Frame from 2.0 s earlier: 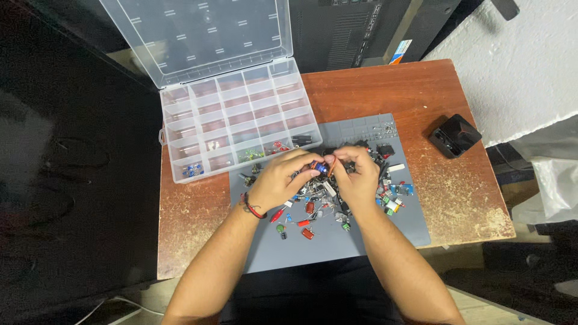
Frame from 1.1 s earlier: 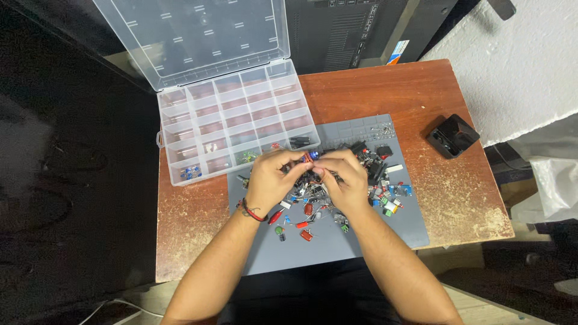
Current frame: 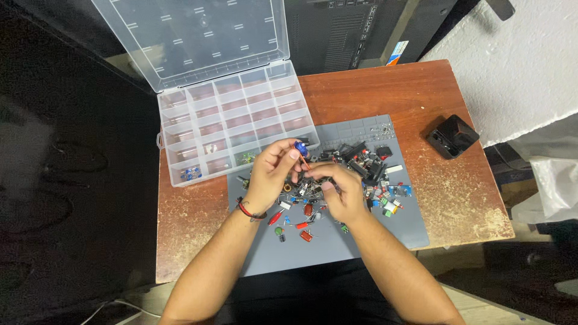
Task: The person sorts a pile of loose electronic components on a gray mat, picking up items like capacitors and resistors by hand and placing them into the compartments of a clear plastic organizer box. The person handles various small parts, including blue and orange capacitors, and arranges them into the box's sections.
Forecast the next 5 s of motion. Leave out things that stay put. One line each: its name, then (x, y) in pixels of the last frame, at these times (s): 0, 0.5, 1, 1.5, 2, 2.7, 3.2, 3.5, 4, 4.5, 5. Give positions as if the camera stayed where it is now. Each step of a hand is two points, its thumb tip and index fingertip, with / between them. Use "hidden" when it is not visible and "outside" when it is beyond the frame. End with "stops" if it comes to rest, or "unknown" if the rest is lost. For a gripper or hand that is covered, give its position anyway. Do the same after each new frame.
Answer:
blue component with orange wires: (301, 149) (311, 159) (315, 158) (318, 158) (317, 160) (312, 168) (313, 178) (317, 170) (316, 171) (304, 148) (288, 115)
left hand: (295, 152)/(301, 144) (303, 158)/(310, 150) (306, 162)/(308, 154) (310, 164)/(314, 153) (307, 162)/(313, 154) (307, 167)/(313, 153) (305, 169)/(311, 182) (315, 173)/(315, 160) (309, 176)/(314, 166) (302, 155)/(306, 145) (289, 116)/(283, 113)
right hand: (320, 177)/(307, 172) (314, 168)/(315, 161) (319, 166)/(319, 162) (318, 165)/(317, 163) (318, 166)/(322, 166) (311, 180)/(319, 168) (306, 181)/(311, 169) (311, 171)/(315, 163) (311, 174)/(320, 169) (320, 174)/(331, 160) (325, 168)/(327, 160)

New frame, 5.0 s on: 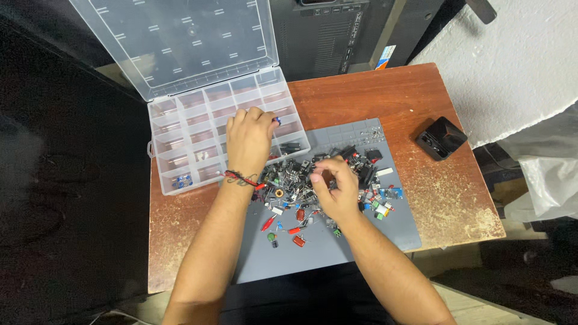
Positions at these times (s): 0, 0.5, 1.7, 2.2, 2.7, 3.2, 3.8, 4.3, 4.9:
blue component with orange wires: (277, 121) (286, 128) stops
orange ring inductor: (279, 193) (279, 193) (279, 193) (276, 193) (296, 175) (297, 171) stops
left hand: (278, 122)/(272, 119) (285, 131)/(281, 127) (261, 152)/(250, 167) (259, 153)/(246, 169) (292, 178)/(289, 173) (292, 173)/(298, 168) stops
right hand: (314, 173)/(316, 166) (316, 170)/(318, 164) (295, 183)/(293, 180) (275, 198)/(281, 189) (295, 181)/(294, 171) (303, 175)/(306, 163) (300, 174)/(301, 166) stops

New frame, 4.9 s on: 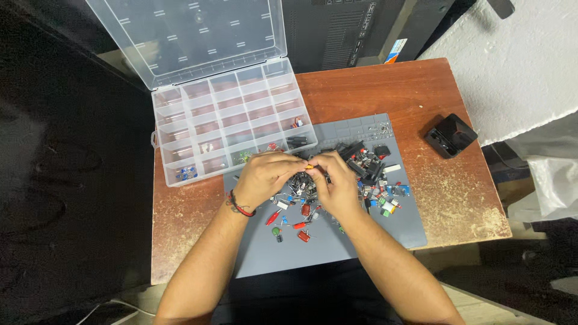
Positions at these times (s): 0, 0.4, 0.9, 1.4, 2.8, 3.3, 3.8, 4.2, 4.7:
orange ring inductor: (309, 166) (307, 164) (286, 122) stops
small red LED: hidden hidden hidden hidden hidden (305, 164) (287, 160) (276, 150) (274, 149)
left hand: (298, 166)/(306, 167) (300, 165)/(307, 163) (284, 126)/(282, 127) (280, 133)/(280, 124) (296, 163)/(299, 162) (303, 166)/(306, 166) (277, 164)/(285, 159) (272, 155)/(276, 144) (295, 185)/(303, 167)
right hand: (310, 167)/(310, 162) (307, 168)/(310, 161) (310, 168)/(315, 155) (319, 163)/(321, 151) (317, 163)/(320, 152) (309, 171)/(307, 162) (336, 154)/(337, 142) (350, 151)/(359, 176) (320, 173)/(329, 176)

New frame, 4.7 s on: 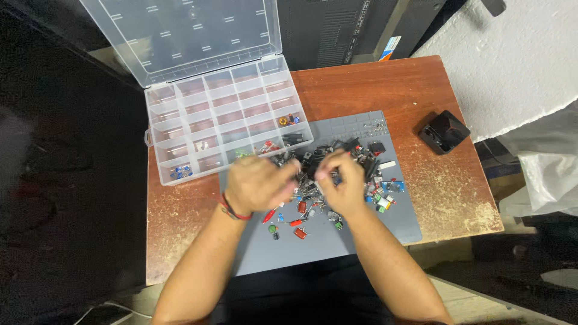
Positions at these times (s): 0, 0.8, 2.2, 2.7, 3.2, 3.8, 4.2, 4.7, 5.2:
left hand: (292, 182)/(299, 164) (271, 172)/(226, 172) (296, 196)/(248, 148) (290, 181)/(241, 144) (291, 180)/(242, 142) (286, 194)/(258, 145) (312, 199)/(304, 187) (317, 192)/(304, 187) (319, 183)/(317, 177)
right hand: (316, 170)/(325, 173) (247, 215)/(266, 184) (258, 206)/(276, 186) (257, 205)/(280, 186) (258, 203)/(278, 182) (256, 209)/(276, 178) (371, 208)/(375, 198) (375, 205)/(378, 201) (378, 180)/(376, 180)

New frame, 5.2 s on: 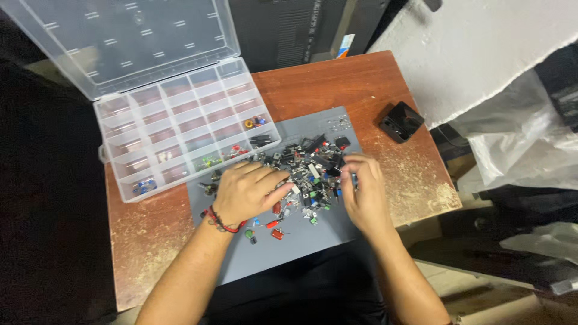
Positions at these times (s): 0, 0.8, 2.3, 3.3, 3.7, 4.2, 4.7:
left hand: (289, 182)/(286, 176) (278, 160)/(279, 157) (278, 166)/(280, 162) (282, 166)/(283, 164) (281, 165)/(283, 164) (281, 168)/(283, 167) (281, 168)/(282, 170)
right hand: (346, 172)/(344, 173) (281, 163)/(282, 155) (285, 161)/(283, 160) (288, 161)/(287, 163) (287, 162)/(287, 164) stops

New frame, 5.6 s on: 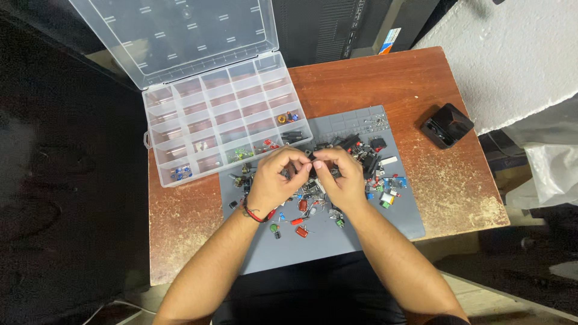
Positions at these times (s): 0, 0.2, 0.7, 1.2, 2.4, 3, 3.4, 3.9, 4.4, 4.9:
tiny dark component with wire leads: (312, 160) (311, 160) (314, 161) (317, 164) (314, 165) (315, 165) (316, 166) (316, 166) (316, 164) (313, 171)
left hand: (311, 164)/(308, 162) (310, 162)/(308, 163) (310, 163)/(314, 162) (312, 167)/(315, 163) (310, 163)/(312, 167) (308, 163)/(313, 165) (308, 164)/(313, 166) (308, 167)/(313, 166) (314, 169)/(320, 161) (309, 166)/(314, 168)
right hand: (317, 160)/(314, 155) (314, 162)/(313, 159) (316, 161)/(316, 160) (319, 162)/(319, 164) (318, 163)/(316, 164) (313, 168)/(318, 167) (312, 171)/(319, 169) (311, 169)/(317, 169) (319, 164)/(324, 166) (310, 173)/(317, 171)

